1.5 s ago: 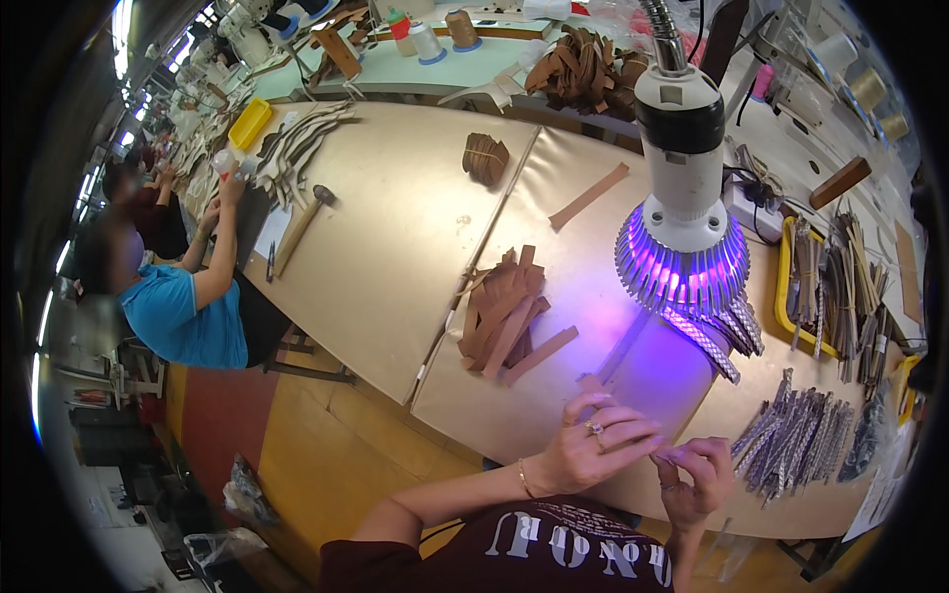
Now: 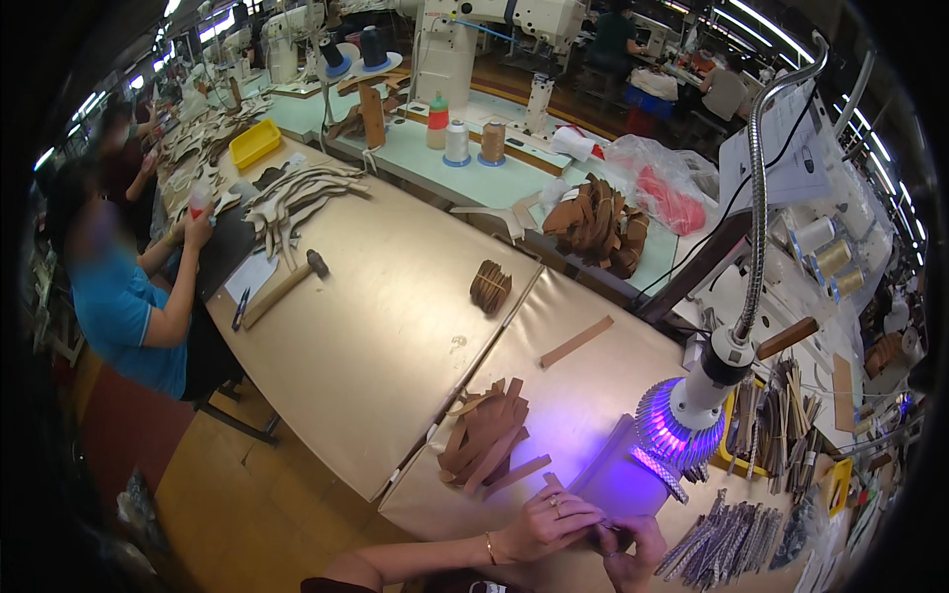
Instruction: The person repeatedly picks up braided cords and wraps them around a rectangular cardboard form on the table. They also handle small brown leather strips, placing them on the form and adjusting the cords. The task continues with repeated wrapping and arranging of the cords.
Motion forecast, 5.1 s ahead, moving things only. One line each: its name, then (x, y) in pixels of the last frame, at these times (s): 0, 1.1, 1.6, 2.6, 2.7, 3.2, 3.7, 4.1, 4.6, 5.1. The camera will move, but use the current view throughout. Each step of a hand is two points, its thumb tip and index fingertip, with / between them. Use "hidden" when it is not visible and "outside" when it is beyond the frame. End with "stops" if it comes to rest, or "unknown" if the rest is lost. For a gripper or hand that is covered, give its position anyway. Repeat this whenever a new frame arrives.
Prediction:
banded bundle of brown leather strips with white label: (581, 216) (581, 216) (581, 216) (580, 218) (574, 215) (574, 198) (543, 225) (524, 293) (530, 368) (531, 421)
silver braided strap with tan backing: (605, 525) (574, 510) (577, 509) hidden hidden hidden (602, 518) (607, 513) (604, 515) (596, 504)
left hand: (584, 527)/(599, 514) (563, 515)/(571, 501) (562, 514)/(572, 498) (582, 212)/(562, 214) (582, 216)/(557, 211) (587, 217)/(555, 197) (535, 219)/(523, 217) (511, 334)/(501, 295) (514, 416)/(502, 368) (505, 458)/(506, 411)
right hand: (600, 530)/(615, 519) (569, 514)/(585, 506) (569, 513)/(583, 503) (588, 515)/(597, 508) (589, 514)/(598, 507) (592, 517)/(603, 509) (595, 516)/(607, 509) (600, 514)/(610, 508) (600, 514)/(612, 505) (576, 505)/(587, 491)

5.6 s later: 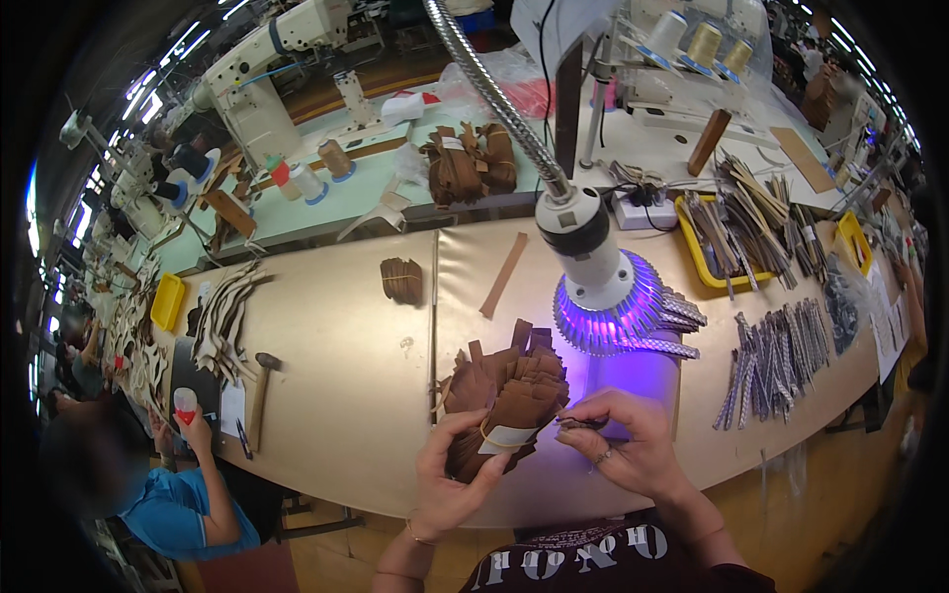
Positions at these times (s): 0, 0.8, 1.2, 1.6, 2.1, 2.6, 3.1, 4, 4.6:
banded bundle of brown leather strips with white label: (512, 415) (526, 422) (526, 426) (530, 429) (536, 428) (553, 435) (570, 428) (565, 429) (567, 435)
silver braided strap with tan backing: (584, 424) (633, 410) (636, 410) (615, 433) (604, 454) (601, 465) (597, 500) (615, 441) (609, 441)
left hand: (505, 454)/(484, 413) (513, 466)/(493, 426) (509, 468)/(491, 429) (510, 471)/(491, 432) (513, 472)/(498, 433) (538, 479)/(518, 431) (548, 470)/(545, 436) (539, 482)/(547, 458) (531, 491)/(544, 465)
right hand: (561, 438)/(562, 413) (584, 453)/(573, 438) (591, 450)/(579, 430) (583, 452)/(560, 429) (562, 448)/(578, 422) (566, 454)/(574, 439) (579, 479)/(566, 463) (612, 450)/(624, 427) (617, 462)/(620, 432)

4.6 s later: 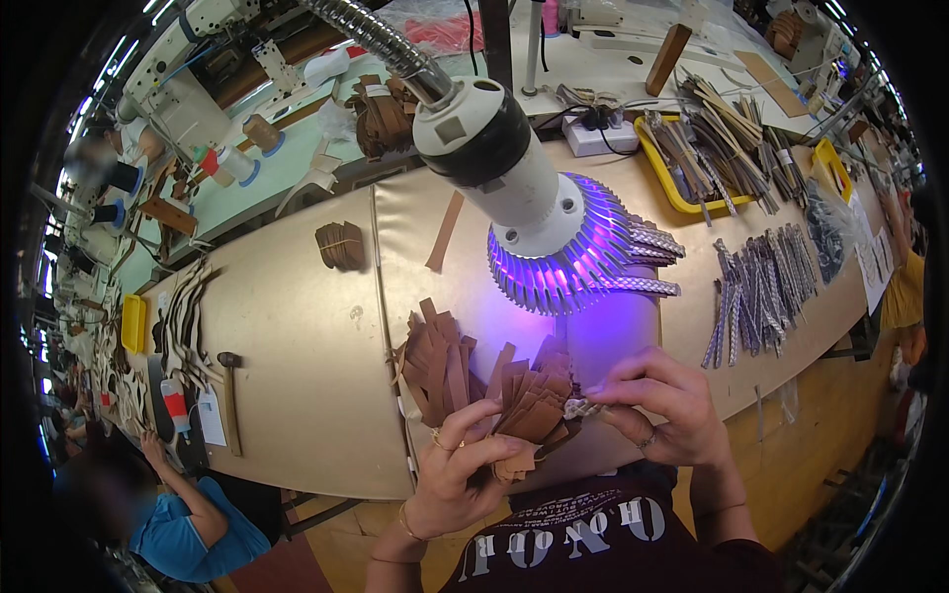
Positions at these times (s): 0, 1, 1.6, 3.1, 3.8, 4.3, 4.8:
banded bundle of brown leather strips with white label: (526, 415) (529, 417) (521, 416) (457, 406) (459, 402) (469, 410) (473, 411)
silver braided strap with tan backing: (584, 406) (660, 384) (596, 419) (547, 427) (579, 475) stops
left hand: (507, 464)/(513, 439) (510, 468)/(512, 444) (514, 456)/(518, 446) (482, 435)/(496, 450) (484, 435)/(491, 436) (492, 439)/(504, 438) (494, 435)/(513, 443)
right hand: (597, 428)/(596, 396) (596, 423)/(610, 411) (562, 433)/(574, 412) (556, 436)/(541, 380) (551, 465)/(542, 390) stops

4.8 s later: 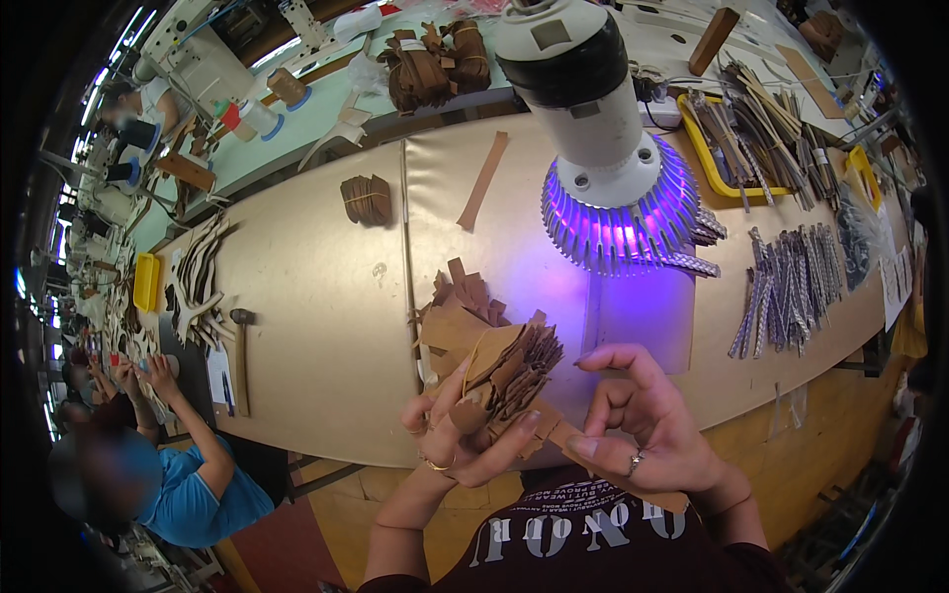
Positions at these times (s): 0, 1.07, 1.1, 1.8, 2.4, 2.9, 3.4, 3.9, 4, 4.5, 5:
banded bundle of brown leather strips with white label: (501, 380) (502, 387) (501, 387) (501, 378) (501, 378) (498, 377) (446, 295) (465, 171) (466, 184) (467, 173) (467, 173)
silver braided strap with tan backing: (611, 463) (609, 473) (609, 473) (608, 465) (607, 466) (610, 466) (649, 430) (678, 380) (693, 372) (638, 347) (709, 358)
left hand: (520, 408)/(543, 418) (517, 409)/(542, 424) (517, 410)/(542, 424) (517, 403)/(542, 417) (519, 408)/(541, 418) (516, 408)/(536, 419) (419, 270)/(395, 237) (466, 129)/(456, 119) (475, 150)/(454, 129) (620, 356)/(624, 321) (667, 370)/(676, 360)
right hand: (579, 445)/(579, 363) (578, 450)/(583, 371) (578, 451)/(583, 372) (577, 445)/(585, 366) (576, 445)/(583, 366) (578, 444)/(582, 367) (626, 404)/(617, 358) (671, 376)/(664, 334) (673, 364)/(668, 324) (649, 357)/(645, 324) (732, 359)/(731, 330)

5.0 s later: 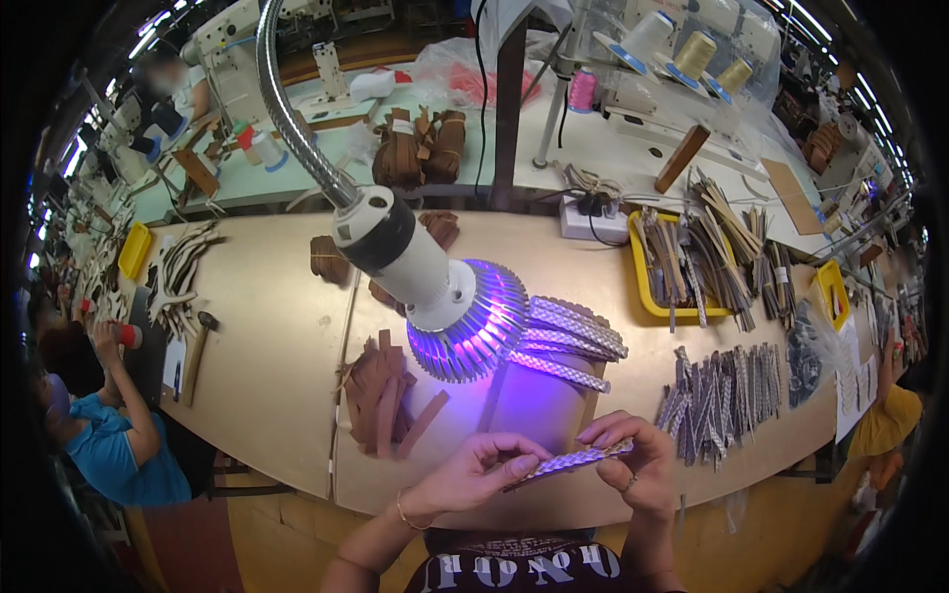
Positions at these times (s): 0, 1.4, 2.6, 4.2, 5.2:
silver braided strap with tan backing: (571, 461) (560, 360) stops
brown leather strip: (423, 423) (423, 423) (423, 423) hidden (548, 442)
left hand: (534, 464)/(551, 457) (521, 456)/(501, 441) (552, 464)/(545, 440) (428, 423)/(416, 403) (516, 454)/(536, 444)
right hand: (594, 466)/(599, 441) (618, 425)/(622, 422) (567, 459)/(594, 401) (665, 431)/(671, 431) (578, 428)/(580, 420)

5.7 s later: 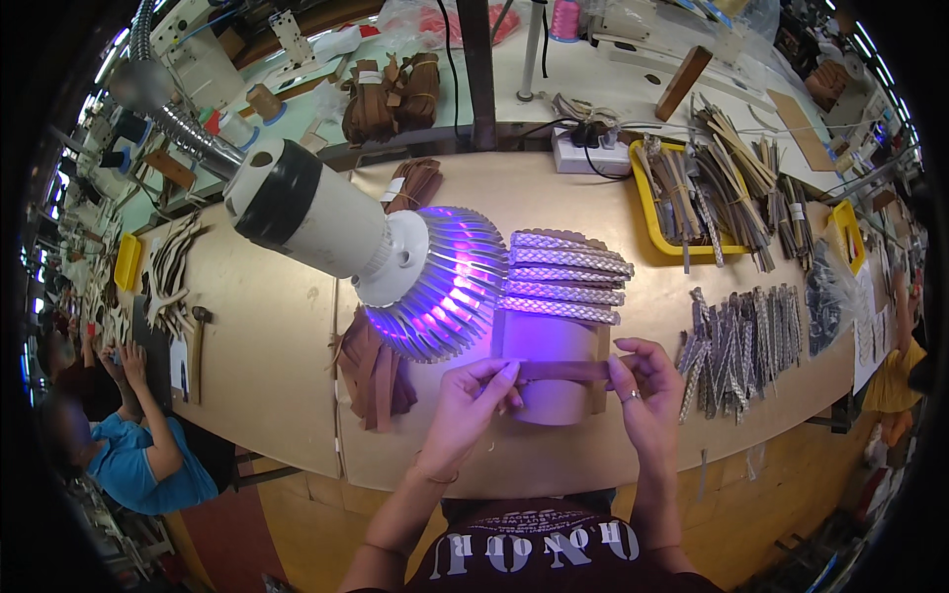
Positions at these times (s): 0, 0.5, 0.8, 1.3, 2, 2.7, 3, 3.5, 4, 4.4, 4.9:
brown leather strip: hidden hidden hidden (359, 372) (460, 450) (554, 395) stops
brown leather strip: hidden hidden hidden hidden hidden hidden hidden (372, 350) (285, 410) (530, 460) (574, 392)
left hand: (512, 369)/(523, 369) (515, 357)/(508, 344) (394, 363)/(377, 352) (363, 361)/(367, 361) (476, 446)/(473, 444) (525, 389)/(520, 369) (488, 376)/(480, 358) (380, 347)/(368, 345) (292, 407)/(281, 406) (520, 477)/(525, 461) (556, 387)/(572, 371)
right hand: (609, 364)/(615, 345) (601, 355)/(612, 339) (634, 356)/(633, 349) (460, 439)/(457, 416) (457, 451)/(461, 434) (591, 391)/(599, 372) (608, 387)/(624, 365) (478, 444)/(482, 427) (389, 423)/(400, 404) (532, 456)/(531, 449) (600, 393)/(590, 403)

